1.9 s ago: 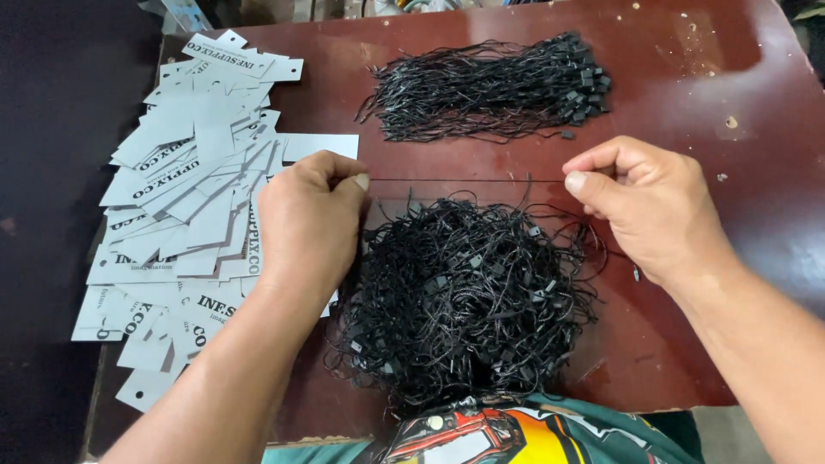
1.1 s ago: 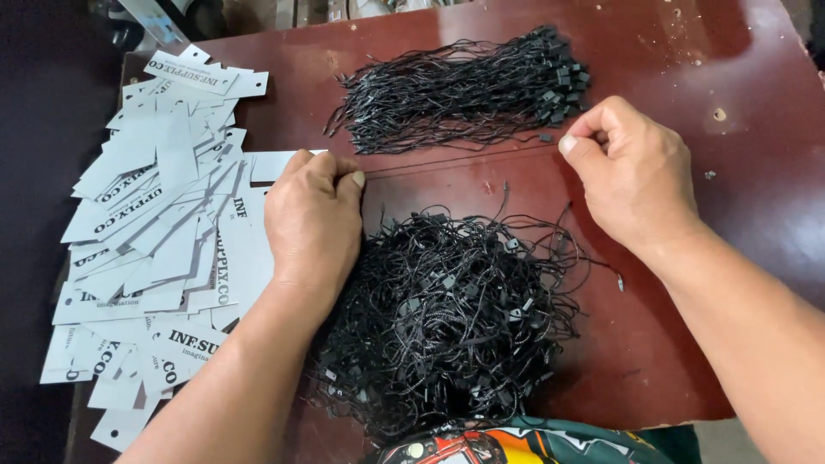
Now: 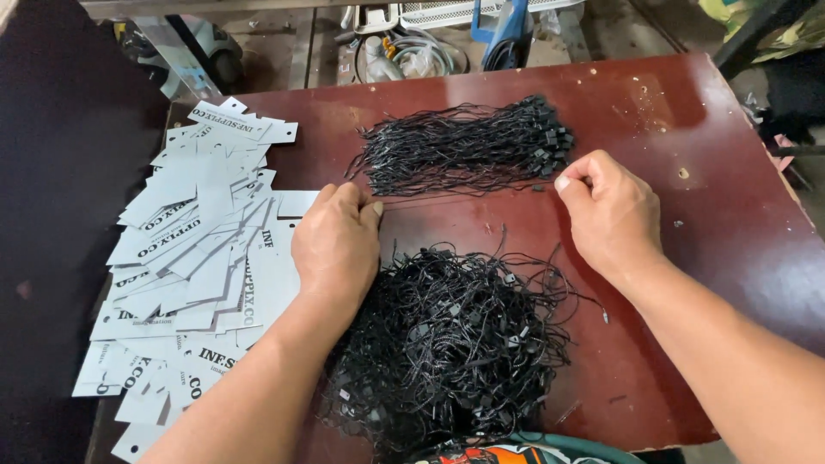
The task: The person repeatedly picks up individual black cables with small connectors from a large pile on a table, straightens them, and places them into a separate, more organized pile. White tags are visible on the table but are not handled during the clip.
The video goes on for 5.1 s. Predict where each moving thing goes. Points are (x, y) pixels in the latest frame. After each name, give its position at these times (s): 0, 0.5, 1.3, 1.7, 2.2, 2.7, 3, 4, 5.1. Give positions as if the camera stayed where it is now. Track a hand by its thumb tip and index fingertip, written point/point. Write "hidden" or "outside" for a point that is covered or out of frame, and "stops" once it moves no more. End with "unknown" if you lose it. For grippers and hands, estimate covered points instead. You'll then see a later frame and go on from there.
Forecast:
thin black cable with connector: hidden hidden hidden hidden hidden (526, 278) (545, 272) (582, 204) (478, 253)
left hand: (378, 212)/(364, 217) (375, 206)/(364, 214) (371, 201)/(363, 201) (406, 229)/(405, 232) (439, 262)/(436, 266) (534, 293)/(525, 219) (533, 290)/(526, 289) (511, 294)/(499, 269) (420, 274)/(435, 294)
right hand: (566, 184)/(569, 184) (561, 184)/(563, 186) (563, 179)/(563, 183) (528, 253)/(521, 253) (513, 281)/(516, 276) (528, 253)/(506, 241) (546, 209)/(532, 200) (625, 125)/(613, 114) (530, 222)/(519, 221)

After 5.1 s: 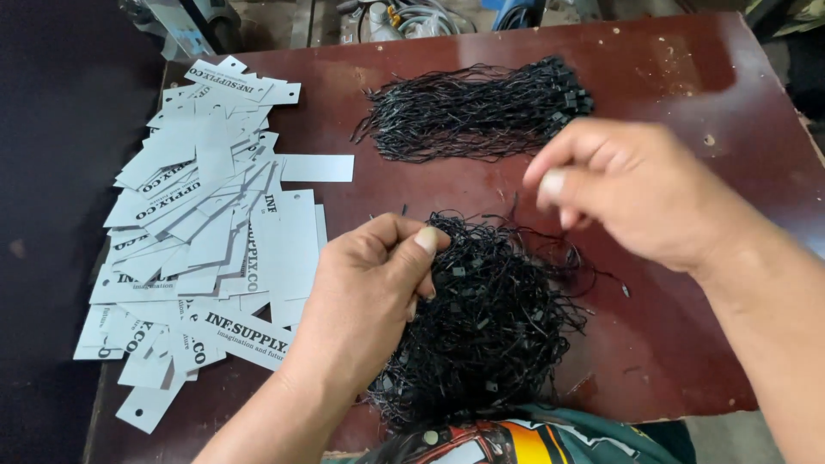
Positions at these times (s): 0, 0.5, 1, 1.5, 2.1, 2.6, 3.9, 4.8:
thin black cable with connector: (496, 215) (479, 179) (487, 153) (488, 156) (478, 158) hidden hidden hidden
left hand: (435, 236)/(450, 256) (379, 203)/(389, 226) (386, 152)/(390, 170) (394, 155)/(386, 166) (393, 156)/(383, 170) (410, 198)/(403, 193) (413, 242)/(402, 246) (509, 264)/(503, 263)
right hand: (552, 183)/(540, 183) (588, 148)/(588, 141) (588, 143)/(587, 145) (585, 146)/(576, 145) (558, 167)/(535, 161) (521, 204)/(498, 197) (467, 289)/(467, 287) (523, 226)/(530, 230)

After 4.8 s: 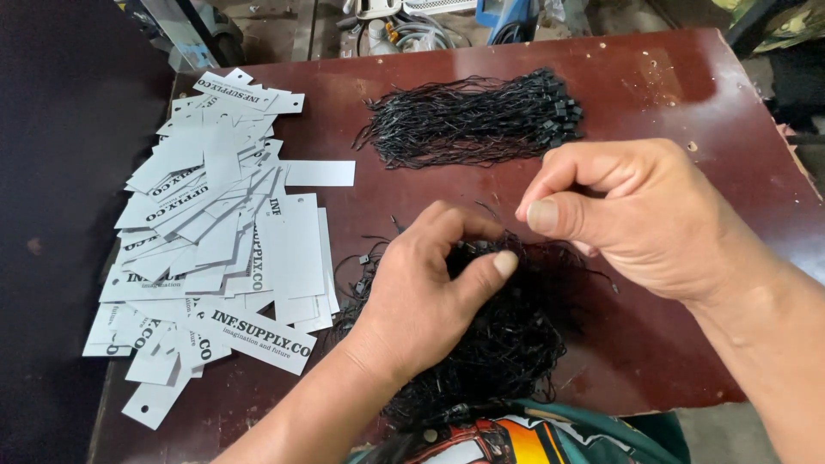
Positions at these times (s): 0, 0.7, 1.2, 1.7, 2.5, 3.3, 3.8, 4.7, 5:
thin black cable with connector: hidden hidden hidden hidden (504, 243) (491, 165) (477, 183) (522, 144) (479, 145)
left hand: (504, 256)/(497, 255) (450, 248)/(460, 235) (452, 250)/(461, 242) (451, 250)/(459, 239) (483, 244)/(470, 202) (394, 198)/(404, 213) (388, 194)/(383, 208) (454, 159)/(463, 174) (389, 139)/(395, 164)
right hand: (516, 219)/(522, 223) (503, 263)/(507, 268) (527, 260)/(526, 258) (503, 292)/(494, 281) (522, 241)/(511, 244) (606, 125)/(603, 122) (563, 173)/(546, 164) (587, 115)/(590, 116) (569, 137)/(567, 140)

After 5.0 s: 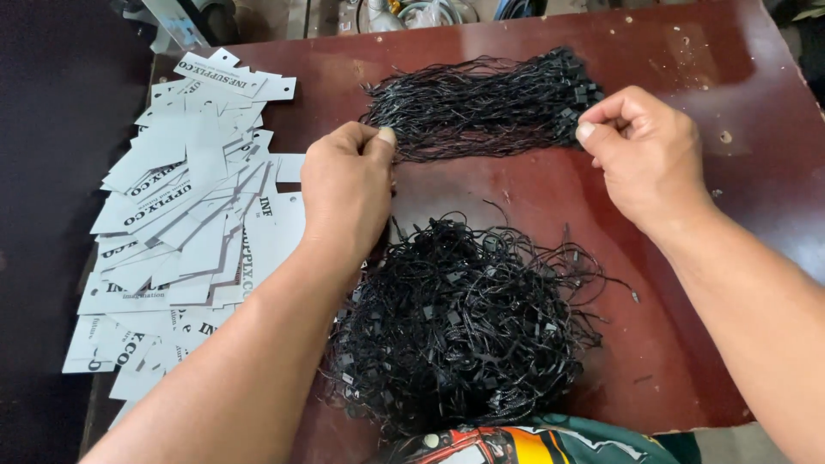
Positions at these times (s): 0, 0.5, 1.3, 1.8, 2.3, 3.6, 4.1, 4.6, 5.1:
left hand: (386, 132)/(394, 161) (397, 146)/(390, 171) (389, 169)/(371, 168) (389, 167)/(373, 173) (404, 209)/(401, 202) (418, 270)/(425, 257) (432, 256)/(440, 262) (437, 260)/(432, 263) (432, 259)/(431, 265)
right hand: (587, 128)/(585, 132) (584, 131)/(578, 133) outside unknown

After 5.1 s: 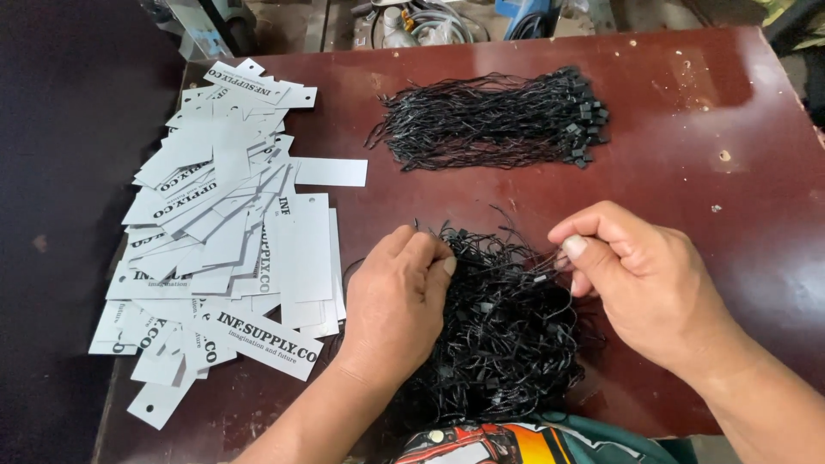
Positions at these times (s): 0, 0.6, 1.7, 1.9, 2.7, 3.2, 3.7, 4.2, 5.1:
thin black cable with connector: (531, 267) (536, 269) (467, 209) (488, 213) (507, 199) (493, 164) (495, 164) hidden hidden
left hand: (442, 261)/(441, 266) (548, 297)/(524, 204) (373, 208)/(384, 225) (376, 226)/(380, 250) (405, 203)/(414, 241) (392, 151)/(387, 167) (395, 166)/(386, 175) (436, 269)/(443, 248) (517, 257)/(521, 275)
right hand: (575, 244)/(556, 244) (553, 244)/(544, 244) (560, 212)/(561, 219) (596, 201)/(596, 200) (608, 189)/(610, 182) (594, 155)/(594, 164) (605, 150)/(591, 156) (473, 264)/(464, 257) (583, 195)/(573, 181)

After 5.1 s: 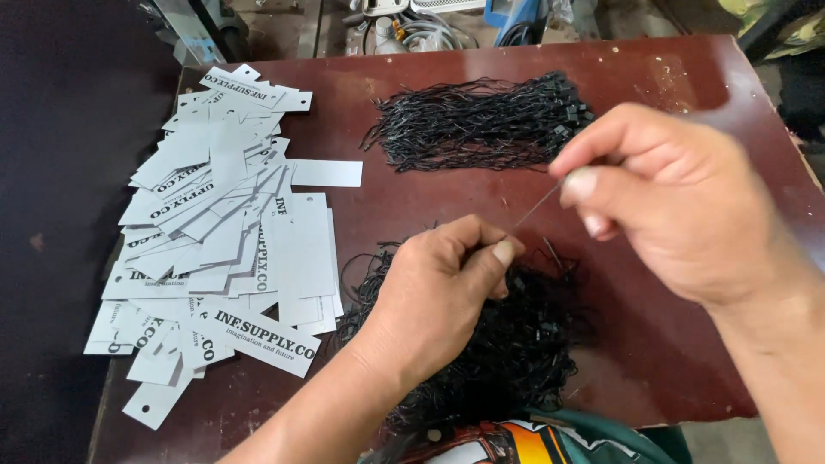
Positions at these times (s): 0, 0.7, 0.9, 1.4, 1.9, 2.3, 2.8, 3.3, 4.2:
thin black cable with connector: (528, 215) (610, 155) (546, 230) (636, 155) (560, 168) (509, 177) (470, 213) (484, 174) (491, 162)
left hand: (510, 247)/(514, 265) (436, 259)/(474, 247) (573, 285)/(570, 207) (449, 268)/(462, 260) (427, 292)/(452, 221) (436, 195)/(457, 213) (371, 169)/(358, 203) (407, 141)/(423, 174) (400, 159)/(387, 184)
right hand: (571, 185)/(562, 172) (743, 87)/(744, 63) (573, 210)/(560, 210) (815, 82)/(810, 85) (812, 90)/outside (583, 160)/(578, 156) (571, 171)/(565, 177) (550, 187)/(539, 193) (580, 152)/(583, 156)

